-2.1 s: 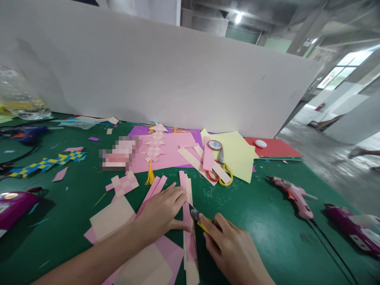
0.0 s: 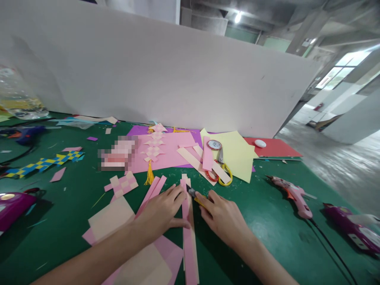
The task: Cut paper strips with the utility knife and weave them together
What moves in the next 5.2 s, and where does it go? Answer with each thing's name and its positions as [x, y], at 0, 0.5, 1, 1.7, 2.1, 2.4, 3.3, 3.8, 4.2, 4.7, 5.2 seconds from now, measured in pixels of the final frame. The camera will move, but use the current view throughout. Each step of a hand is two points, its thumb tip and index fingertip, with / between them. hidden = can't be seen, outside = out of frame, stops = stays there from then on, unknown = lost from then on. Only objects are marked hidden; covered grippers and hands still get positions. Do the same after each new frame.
yellow utility knife: [198, 199] [205, 189] [206, 191] [206, 192] [206, 192] [206, 191] [206, 193] [207, 192] [207, 192] stops
pink paper strip: [189, 230] [188, 229] [188, 227] [188, 212] [188, 209] [186, 203] [189, 219] stops
pink paper strip: [155, 194] [155, 194] [155, 194] [155, 194] [155, 194] [155, 194] [141, 223] [147, 219] [160, 216] [186, 209] [189, 204]
beige paper strip: [194, 232] [194, 232] [193, 233] [196, 241] [197, 241] [193, 227] [195, 219] stops
left hand: [191, 229]/[189, 196] [191, 229]/[189, 199] [194, 264]/[204, 222] [198, 262]/[205, 246] [195, 250]/[210, 246] [198, 257]/[204, 247] [168, 183]/[170, 175] [169, 171]/[169, 163] [172, 173]/[172, 162] [186, 174]/[184, 160] [195, 196]/[191, 181]
right hand: [204, 207]/[196, 194] [208, 193]/[202, 181] [209, 196]/[204, 183] [208, 197]/[204, 183] [208, 196]/[204, 183] [208, 196]/[204, 183] [209, 197]/[205, 183] [209, 197]/[206, 183] [210, 196]/[206, 181] stops

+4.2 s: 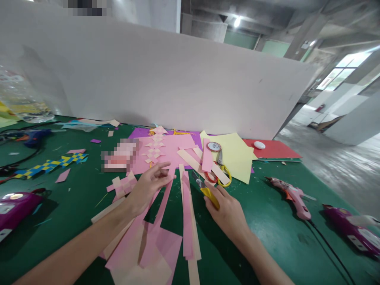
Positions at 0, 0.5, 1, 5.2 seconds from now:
yellow utility knife: [207, 192] [207, 192] [209, 191] [203, 246]
pink paper strip: [160, 214] [186, 206] [187, 202] hidden
left hand: [172, 174]/[172, 164] [186, 175]/[184, 161] [194, 196]/[190, 182] unknown
right hand: [209, 196]/[206, 182] [209, 197]/[206, 182] [210, 196]/[208, 181] [218, 263]/[206, 244]

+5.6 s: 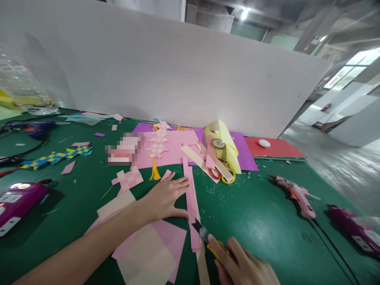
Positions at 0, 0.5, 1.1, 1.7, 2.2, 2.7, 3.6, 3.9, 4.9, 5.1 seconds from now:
yellow utility knife: [208, 240] [208, 240] [207, 240] [206, 237] [207, 234] [209, 230] [207, 229] [207, 229] [204, 220] [203, 217]
left hand: [192, 221]/[195, 187] [193, 210]/[194, 186] [192, 203]/[194, 187] [192, 203]/[194, 186] [193, 204]/[195, 187] [192, 203]/[195, 186] [195, 222]/[195, 186] stops
right hand: [224, 258]/[210, 237] [225, 258]/[212, 238] [224, 257]/[210, 237] [223, 254]/[209, 235] [222, 253]/[210, 232] [222, 247]/[211, 228] unknown

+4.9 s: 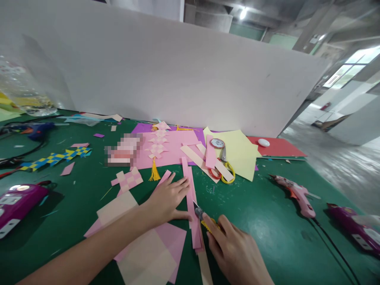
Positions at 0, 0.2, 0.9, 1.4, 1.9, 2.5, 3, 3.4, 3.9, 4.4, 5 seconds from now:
yellow utility knife: [204, 220] [203, 217] [202, 209] [207, 224] [206, 222] [206, 217] [205, 222] [205, 224] [204, 216] [203, 204] [202, 197]
pink paper strip: [192, 205] [192, 205] [192, 205] [195, 209] [195, 209] [195, 210] [195, 217] [195, 222] stops
left hand: [196, 221]/[193, 187] [196, 221]/[193, 187] [196, 220]/[194, 189] [198, 217]/[195, 202] [198, 218]/[195, 201] [198, 217]/[195, 200] [200, 219]/[195, 208] [199, 224]/[196, 192] [200, 224]/[196, 193] stops
right hand: [213, 232]/[203, 214] [212, 228]/[202, 211] [210, 220]/[201, 204] [217, 237]/[206, 219] [218, 236]/[206, 219] [215, 228]/[205, 212] [216, 235]/[205, 218] [215, 240]/[205, 220] [213, 227]/[204, 210] [209, 213]/[201, 198] [207, 202]/[199, 189]

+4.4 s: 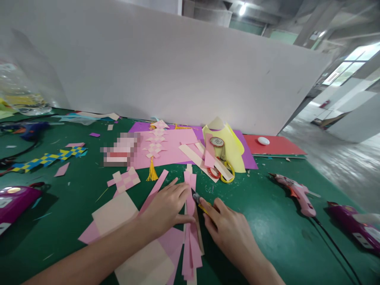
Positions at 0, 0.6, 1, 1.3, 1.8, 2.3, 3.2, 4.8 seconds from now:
yellow utility knife: [201, 204] [200, 197] [198, 186] [198, 177] [207, 174] [207, 175] [211, 172] [214, 171]
pink paper strip: [193, 224] [193, 224] [192, 224] [192, 223] [191, 215] [191, 215] [191, 215] hidden
pink paper strip: [152, 194] [152, 194] [152, 194] [152, 194] [152, 194] [147, 207] [183, 190] hidden
left hand: [198, 223]/[194, 194] [198, 226]/[194, 195] [198, 225]/[193, 194] [198, 225]/[191, 197] [173, 177]/[169, 175] [168, 177]/[169, 169] [185, 154]/[183, 149] unknown
right hand: [207, 213]/[200, 199] [206, 203]/[198, 189] [202, 192]/[196, 180] [203, 185]/[198, 174] [210, 179]/[206, 167] [210, 181]/[206, 168] [214, 179]/[211, 166] [217, 176]/[214, 165]

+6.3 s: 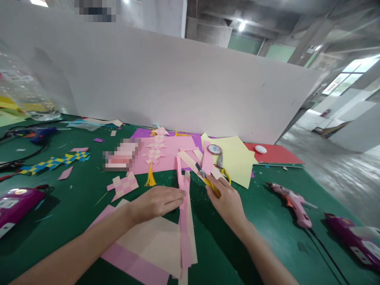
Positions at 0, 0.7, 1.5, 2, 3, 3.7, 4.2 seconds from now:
yellow utility knife: [207, 180] [210, 210] [203, 231] [200, 232] [198, 231] [198, 229] [198, 227]
pink paper strip: [183, 202] [184, 212] stops
left hand: [177, 202]/[187, 202] [182, 207]/[186, 202] [181, 207]/[185, 202] [182, 208]/[185, 202] [180, 206]/[187, 205] [181, 206]/[187, 206] [182, 206]/[182, 208]
right hand: [210, 187]/[207, 175] [218, 217]/[206, 204] [215, 243]/[202, 228] [212, 246]/[201, 228] [211, 246]/[200, 228] [209, 243]/[198, 224] [208, 240]/[198, 222]

